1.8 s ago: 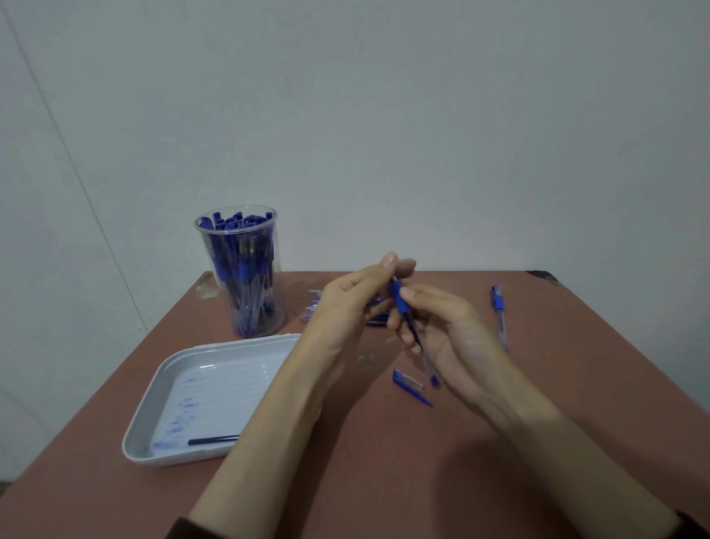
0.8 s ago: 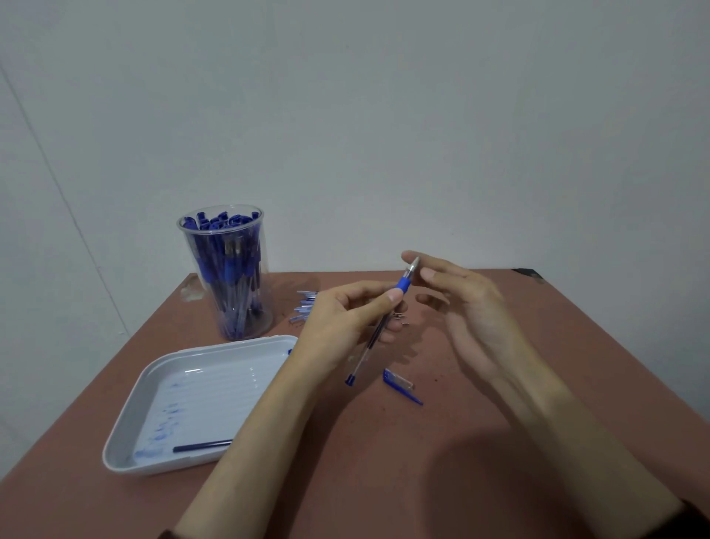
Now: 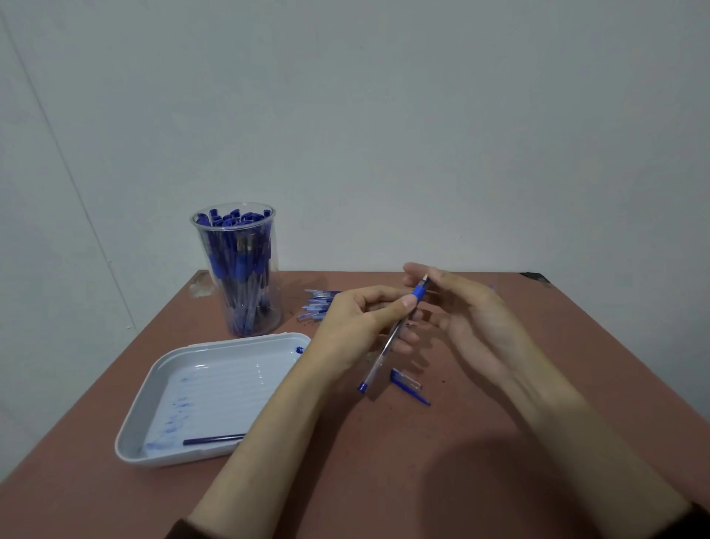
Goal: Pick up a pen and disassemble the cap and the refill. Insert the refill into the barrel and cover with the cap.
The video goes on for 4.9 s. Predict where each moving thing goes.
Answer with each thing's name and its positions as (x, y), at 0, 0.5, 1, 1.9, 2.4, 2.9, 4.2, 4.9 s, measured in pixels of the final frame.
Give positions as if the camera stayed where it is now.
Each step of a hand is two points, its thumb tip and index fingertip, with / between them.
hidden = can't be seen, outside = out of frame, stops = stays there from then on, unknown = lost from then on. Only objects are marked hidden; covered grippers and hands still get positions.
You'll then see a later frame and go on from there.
clear pen with blue grip: (395, 332) (398, 332) (400, 332) (388, 317) (405, 317) (403, 315) (256, 208) hidden
blue and clear pen cap: (408, 386) (408, 386) (408, 386) (457, 273) (453, 271) (431, 285) (247, 160) hidden
left hand: (417, 302)/(426, 302) (416, 300)/(425, 299) (414, 302)/(418, 298) (400, 301)/(410, 292) (414, 313)/(412, 297) (411, 310)/(393, 286) (252, 275)/(191, 210) (239, 280)/(188, 213)
right hand: (426, 275)/(405, 277) (428, 271)/(405, 278) (417, 270)/(401, 283) (466, 264)/(467, 261) (464, 258)/(464, 259) (437, 269)/(439, 268) (249, 169)/(245, 151) (284, 202)/(278, 201)

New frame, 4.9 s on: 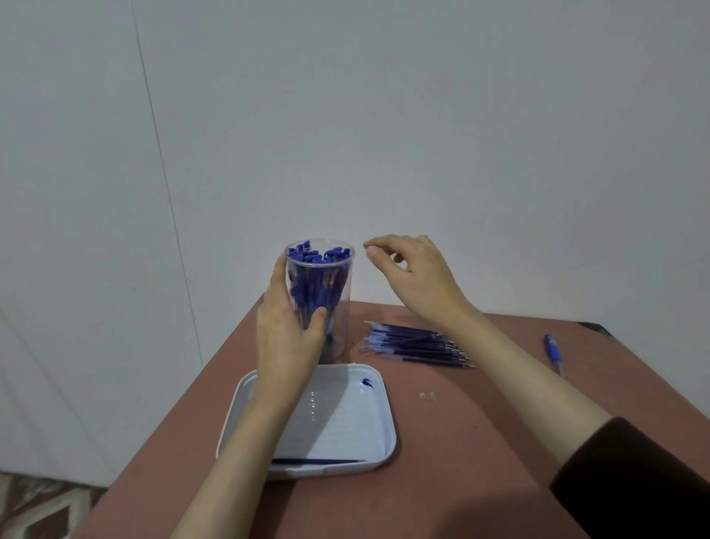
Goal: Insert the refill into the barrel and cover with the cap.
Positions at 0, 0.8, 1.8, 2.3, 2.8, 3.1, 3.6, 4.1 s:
clear pen with blue grip: (555, 357) (554, 350) (519, 375) (520, 361) (508, 390) (488, 368) (488, 358) (502, 366)
blue and clear pen cap: (550, 343) (533, 325) (460, 347) (478, 411) (467, 403) stops
silver pen tip cone: hidden hidden (476, 356) (470, 329) (458, 331) (454, 328) (448, 324) hidden
left hand: (321, 311)/(286, 249) (460, 349)/(464, 315) (436, 339)/(440, 335) (464, 399)/(453, 392) (454, 328)/(464, 324) (451, 317)/(447, 317) (448, 329)/(437, 298) (444, 331)/(446, 332)
right hand: (371, 245)/(361, 243) (555, 352)/(546, 335) (460, 364)/(463, 360) (480, 345)/(473, 337) (460, 339)/(445, 363) (450, 340)/(442, 358) (455, 337)/(447, 354) (450, 350)/(451, 346)

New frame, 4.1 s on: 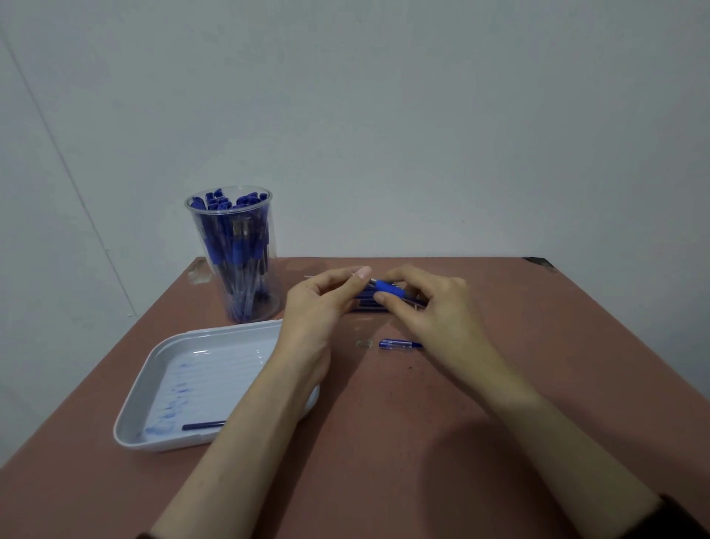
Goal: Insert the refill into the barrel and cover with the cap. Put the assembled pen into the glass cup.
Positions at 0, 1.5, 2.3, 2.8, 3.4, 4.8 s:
clear pen with blue grip: (410, 298) (415, 287) (400, 301) (425, 295) (419, 296) (406, 293)
blue ink refill: hidden (385, 259) (347, 261) (366, 240) hidden hidden
blue ink refill: (207, 425) (207, 425) (207, 425) (207, 425) hidden (323, 228)
left hand: (369, 272)/(372, 273) (382, 281)/(384, 272) (362, 272)/(363, 256) (353, 251)/(366, 227) (358, 286)/(371, 280) (323, 229)/(326, 218)
right hand: (377, 292)/(378, 288) (388, 277)/(388, 277) (376, 297)/(373, 298) (400, 289)/(398, 286) (394, 291)/(397, 296) (383, 289)/(379, 289)

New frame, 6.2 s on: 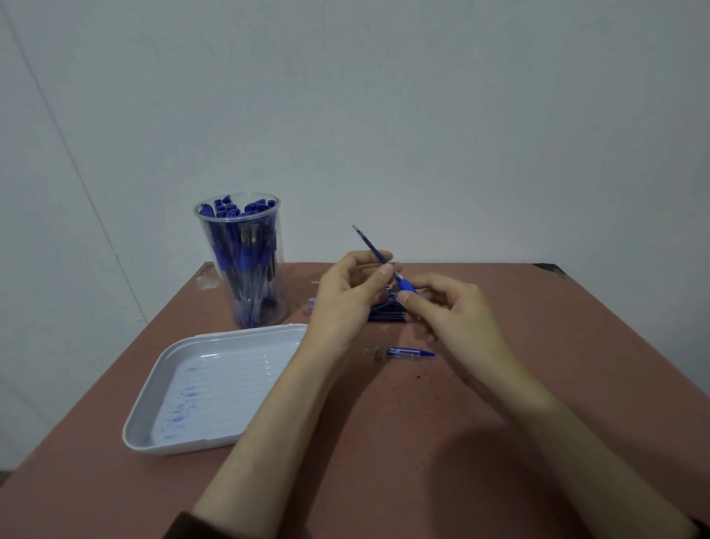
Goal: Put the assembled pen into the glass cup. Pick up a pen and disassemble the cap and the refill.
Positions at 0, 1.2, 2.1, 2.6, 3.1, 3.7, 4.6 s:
clear pen with blue grip: (418, 299) (425, 299) (418, 315) (404, 313) (410, 333) (402, 340) (401, 341)
silver pen tip cone: (377, 353) hidden (389, 257) (410, 246) (433, 269) (429, 283) (425, 286)
blue ink refill: (376, 252) (395, 278) hidden hidden hidden hidden hidden
left hand: (390, 267)/(395, 258) (378, 270)/(381, 262) (408, 273)/(401, 248) (407, 267)/(426, 275) (425, 285)/(441, 301) (428, 289)/(439, 302) (426, 293)/(431, 302)
right hand: (398, 293)/(390, 290) (406, 294)/(397, 290) (403, 278)/(385, 288) (437, 261)/(425, 265) (433, 260)/(416, 268) (426, 270)/(417, 282) (421, 266)/(417, 276)

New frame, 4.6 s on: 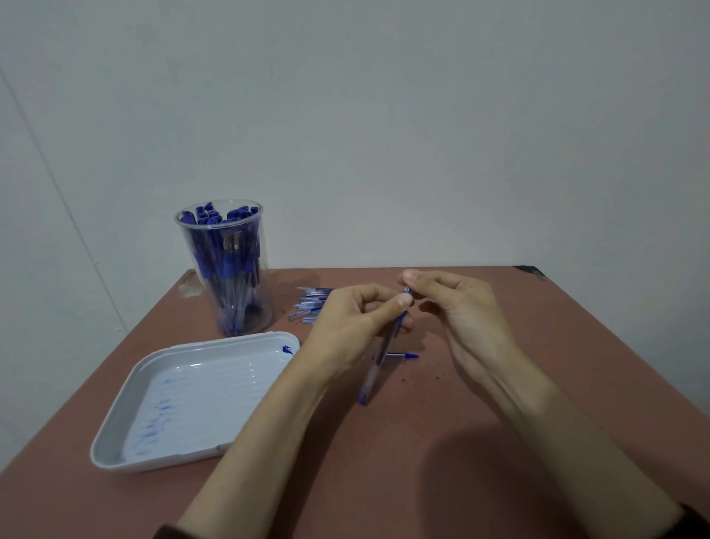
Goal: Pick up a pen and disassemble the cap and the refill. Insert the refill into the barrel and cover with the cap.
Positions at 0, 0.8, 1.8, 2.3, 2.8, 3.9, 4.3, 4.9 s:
clear pen with blue grip: (385, 345) (381, 318) (394, 299) (340, 191) (226, 211) hidden hidden hidden
blue and clear pen cap: (399, 357) (450, 271) (420, 270) (377, 149) (212, 163) hidden hidden hidden
silver pen tip cone: (407, 290) (416, 269) hidden hidden hidden hidden hidden hidden
bunch of blue refills: (316, 304) (316, 304) (316, 304) (316, 304) (316, 304) (329, 307) (341, 312) (390, 339)
left hand: (408, 297)/(413, 306) (400, 294)/(405, 290) (397, 294)/(378, 286) (279, 233)/(248, 203) (246, 254)/(153, 184) (286, 276)/(306, 252) (288, 285)/(309, 266) (371, 311)/(366, 294)
right hand: (403, 270)/(399, 280) (451, 252)/(459, 253) (414, 262)/(431, 271) (375, 139)/(390, 137) (216, 162)/(225, 158) (321, 295)/(333, 282) (314, 304)/(319, 303) (423, 301)/(423, 296)

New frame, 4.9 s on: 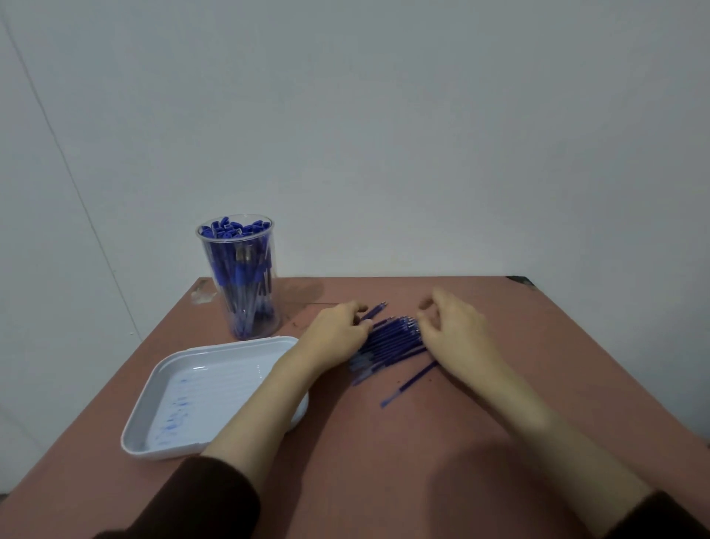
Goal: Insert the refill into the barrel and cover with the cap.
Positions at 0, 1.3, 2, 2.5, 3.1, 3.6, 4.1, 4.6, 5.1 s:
bunch of blue refills: (386, 343) (377, 356) (387, 355) (375, 357) (379, 354) stops
white plastic tray: (215, 397) (215, 397) (218, 396) (228, 388) stops
left hand: (370, 318)/(366, 302) (373, 335)/(360, 315) (344, 337)/(322, 307) (334, 374)/(311, 322) (275, 284)/(217, 245) (303, 290)/(291, 274) (336, 330)/(337, 317) (344, 328)/(349, 321) (350, 338)/(336, 311)
right hand: (417, 309)/(418, 304) (381, 335)/(392, 313) (385, 323)/(388, 311) (380, 332)/(380, 318) (393, 331)/(395, 315) (392, 328)/(396, 314) (393, 328)/(395, 314) (410, 333)/(396, 313) (406, 331)/(400, 313)

